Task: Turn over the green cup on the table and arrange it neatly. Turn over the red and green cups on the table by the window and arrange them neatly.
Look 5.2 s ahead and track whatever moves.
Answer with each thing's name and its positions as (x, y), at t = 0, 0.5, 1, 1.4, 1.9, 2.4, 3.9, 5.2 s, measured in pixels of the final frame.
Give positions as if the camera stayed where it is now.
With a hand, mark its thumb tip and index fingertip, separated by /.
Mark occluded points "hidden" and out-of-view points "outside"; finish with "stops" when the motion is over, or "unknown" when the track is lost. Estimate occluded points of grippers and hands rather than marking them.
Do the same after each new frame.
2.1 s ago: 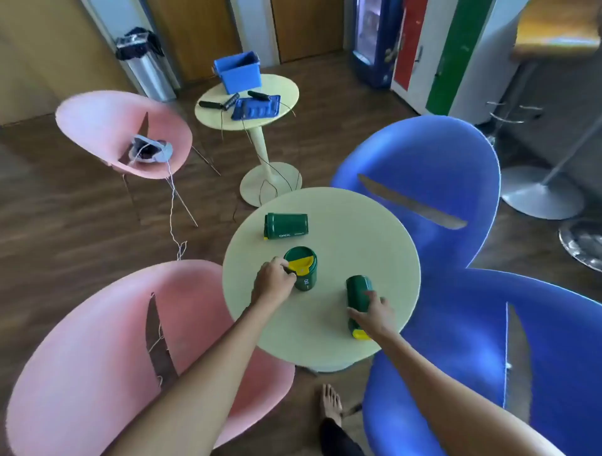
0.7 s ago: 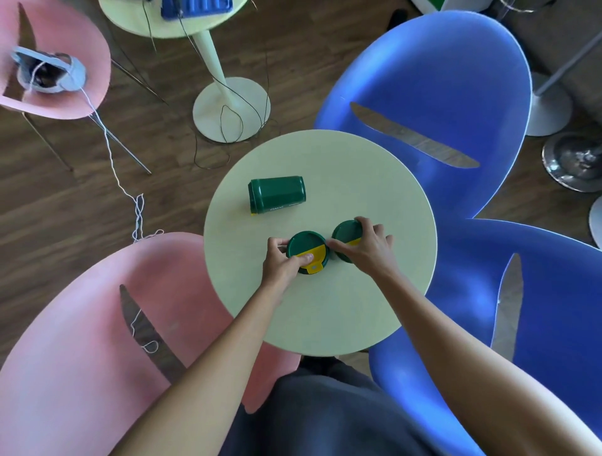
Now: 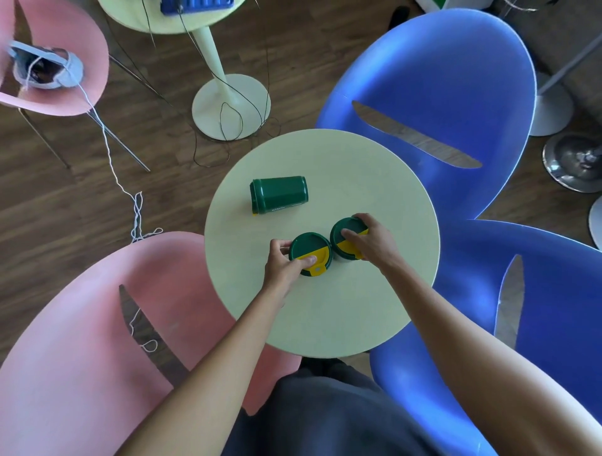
green cup with yellow lid flap: (279, 194) (279, 192) (282, 193) (289, 191) (312, 203) (302, 203) (308, 205) hidden
left hand: (314, 256)/(293, 244) (263, 198)/(248, 170) (268, 210)/(253, 181) (286, 204)/(268, 181) (329, 204)/(300, 175) (308, 189)/(283, 185) (365, 197)/(371, 189) outside
right hand: (345, 229)/(354, 216) (344, 230)/(353, 217) (345, 230)/(354, 218) (344, 230)/(353, 218) (344, 230)/(353, 219) (344, 230)/(359, 220) (424, 228)/(425, 219) outside

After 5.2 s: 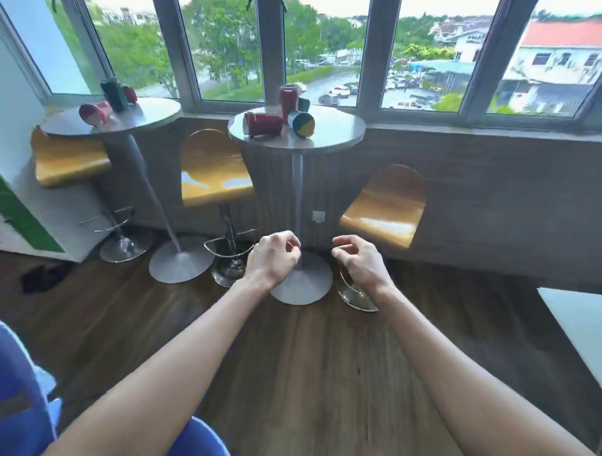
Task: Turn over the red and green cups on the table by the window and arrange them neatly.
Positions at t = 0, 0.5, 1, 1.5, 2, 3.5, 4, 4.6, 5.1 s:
red cup with white lid flap: (262, 124) (262, 124) (262, 124) (264, 124) (273, 104) (281, 112) stops
green cup with yellow lid flap: (301, 123) (301, 123) (297, 111) (301, 123) (303, 124) (304, 109) (303, 113) stops
left hand: (297, 251)/(301, 249) (293, 152)/(295, 151) (262, 122)/(248, 111) (259, 134)/(249, 111) (282, 108)/(268, 89) (284, 123)/(274, 113) unknown
right hand: (335, 253)/(331, 244) (322, 138)/(322, 134) (288, 111)/(299, 103) (293, 133)/(305, 112) (294, 132)/(309, 111) (290, 105)/(311, 89) (290, 97)/(311, 92) (291, 88)/(294, 87) (286, 90)/(290, 92)

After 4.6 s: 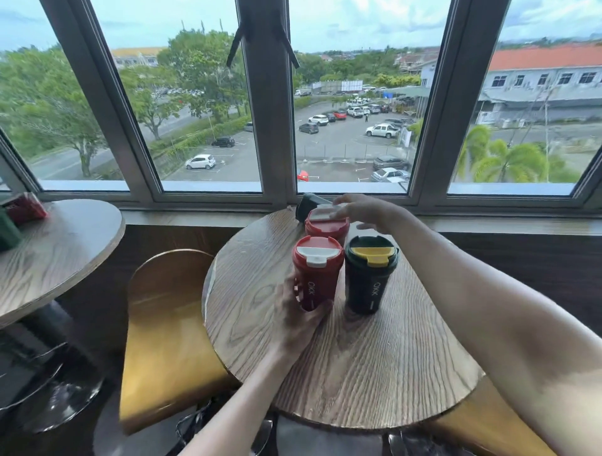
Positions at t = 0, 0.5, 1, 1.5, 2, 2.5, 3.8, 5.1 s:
red cup with white lid flap: (326, 227) (324, 226) (317, 227) (315, 224) (318, 228) (318, 229) (318, 225) (282, 238)
green cup with yellow lid flap: (310, 206) (310, 206) (310, 206) (310, 206) (325, 215) (328, 213) (360, 226) hidden
left hand: (328, 305)/(302, 277) (330, 303)/(302, 273) (334, 302)/(303, 272) (285, 220)/(283, 221) (320, 216)/(314, 213) (319, 216)/(312, 215) (319, 217)/(318, 211) (24, 261)/(31, 260)
right hand: (332, 219)/(332, 208) (323, 223)/(324, 216) (319, 227)/(322, 218) (340, 198)/(342, 204) (308, 197)/(312, 189) (314, 211)/(314, 189) (359, 218)/(361, 218) (63, 239)/(71, 236)

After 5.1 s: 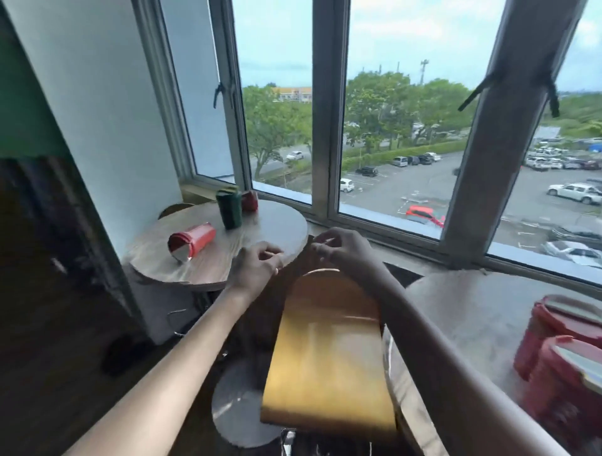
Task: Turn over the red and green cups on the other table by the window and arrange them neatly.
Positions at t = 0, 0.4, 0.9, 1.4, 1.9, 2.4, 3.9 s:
red cup with white lid flap: (192, 242) (192, 242) (192, 242) (192, 242) (192, 240) (216, 219) (225, 221)
red cup with white lid flap: (249, 201) (249, 201) (249, 201) (249, 201) (249, 201) (249, 201) (233, 203)
left hand: (285, 256)/(288, 256) (199, 232)/(203, 230) (194, 199)/(198, 199) (215, 188)/(220, 188) (221, 192)/(231, 196) (221, 192)/(232, 197) (223, 202)/(224, 192)
right hand: (312, 247)/(313, 244) (225, 229)/(224, 228) (206, 200)/(207, 200) (189, 219)/(192, 219) (176, 243)/(190, 225) (205, 202)/(215, 213) (231, 194)/(236, 188)

